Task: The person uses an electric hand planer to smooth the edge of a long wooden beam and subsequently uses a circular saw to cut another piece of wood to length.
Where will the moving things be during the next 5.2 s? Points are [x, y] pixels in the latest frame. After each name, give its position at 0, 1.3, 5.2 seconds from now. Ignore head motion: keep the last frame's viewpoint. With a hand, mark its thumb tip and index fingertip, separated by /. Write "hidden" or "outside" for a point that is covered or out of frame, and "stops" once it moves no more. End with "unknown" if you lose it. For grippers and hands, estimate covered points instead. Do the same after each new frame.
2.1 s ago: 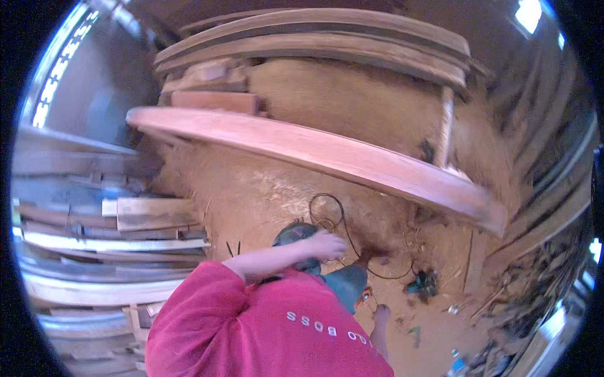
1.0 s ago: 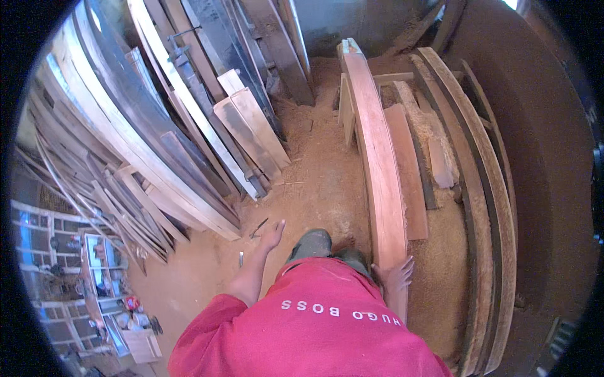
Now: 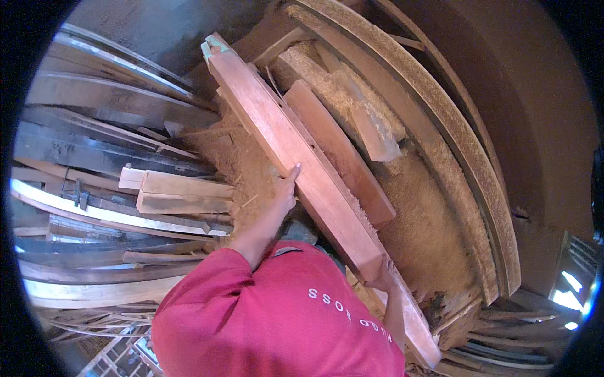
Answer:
long wooden plank: [310, 177] [301, 211] outside
left hand: [298, 168]/[292, 171] [188, 104]/[208, 97] outside
right hand: [365, 286]/[389, 255] [299, 264]/[329, 241] outside

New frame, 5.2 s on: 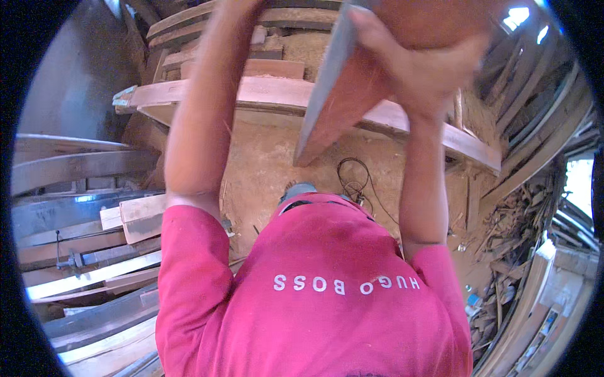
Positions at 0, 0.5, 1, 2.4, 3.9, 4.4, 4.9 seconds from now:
long wooden plank: [363, 75] [279, 56] [345, 81] [402, 150] [335, 95] [290, 87] [292, 84]
right hand: [359, 12]/outside [490, 128]/[514, 85] [557, 156]/[547, 127] [468, 175]/[456, 162] [413, 152]/[424, 150] [413, 141]/[407, 122] [367, 128]/[360, 96]

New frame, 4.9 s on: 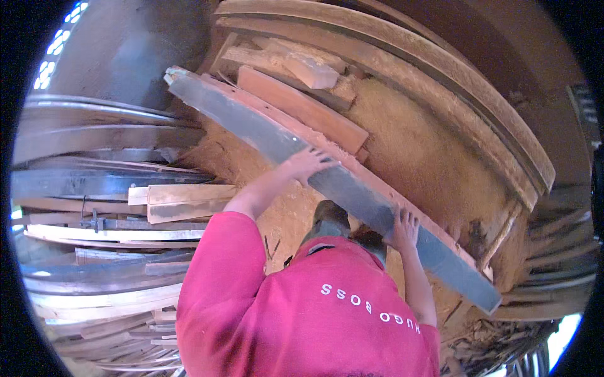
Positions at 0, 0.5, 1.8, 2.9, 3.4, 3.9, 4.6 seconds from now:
long wooden plank: [330, 179] [418, 239] [481, 318] [464, 251] [491, 303] [482, 308] [482, 308]
blue circular saw: [423, 312] [423, 312] [423, 312] [416, 322] [445, 359] [505, 329] [502, 310]
left hand: [307, 188]/[342, 163] [372, 218]/[392, 188] [480, 299]/[503, 289] [490, 275]/[493, 261] [490, 290]/[493, 282] [489, 290]/[490, 281] [494, 334]/[494, 328]
right hand: [391, 241]/[403, 207] [392, 274]/[406, 268] [401, 337]/[398, 337] [413, 314]/[418, 311] [451, 364]/[451, 363] [503, 347]/[506, 342] [503, 327]/[505, 316]

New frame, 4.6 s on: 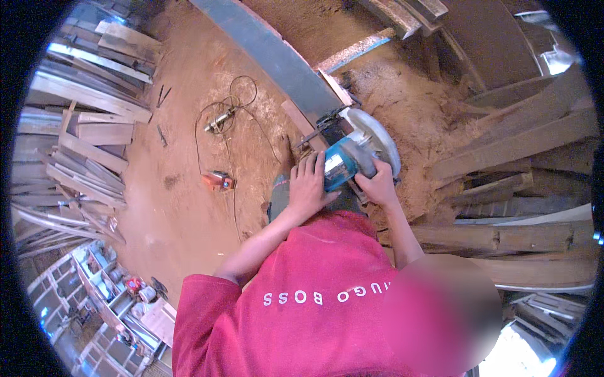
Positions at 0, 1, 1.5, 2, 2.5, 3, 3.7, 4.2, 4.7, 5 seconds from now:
blue circular saw: [357, 153] [357, 149] [359, 143] [355, 129] [355, 139] [356, 137] [359, 130] [367, 141] [375, 147] [380, 148]
left hand: [336, 195]/[322, 153] [336, 187]/[325, 147] [339, 184]/[328, 141] [334, 173]/[322, 130] [282, 79]/[278, 63] [275, 82]/[276, 67] [284, 86]/[286, 74] [290, 100]/[296, 86] [298, 104]/[302, 95] [277, 117]/[274, 108]
right hand: [354, 176]/[362, 161] [353, 176]/[363, 155] [356, 170]/[362, 152] [351, 157]/[360, 140] [358, 163]/[364, 147] [356, 163]/[362, 147] [355, 156]/[363, 142] [355, 161]/[361, 145] stops

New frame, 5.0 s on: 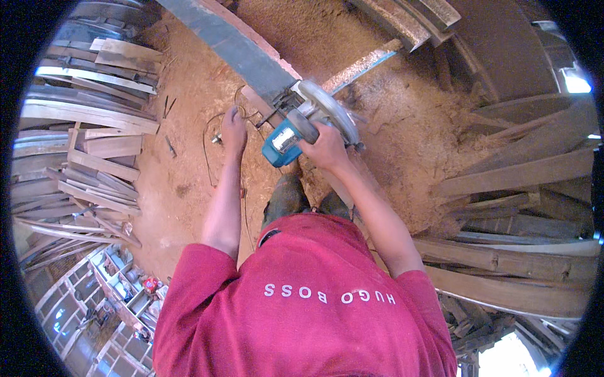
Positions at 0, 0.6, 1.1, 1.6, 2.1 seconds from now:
left hand: [238, 114]/[237, 106] [294, 193]/[290, 190] [324, 192]/[318, 188] [287, 156]/[265, 124] [284, 147]/[266, 118]
right hand: [299, 142]/[308, 127] [292, 139]/[301, 129] [288, 138]/[297, 127] [288, 135]/[295, 124] [286, 130]/[292, 120]

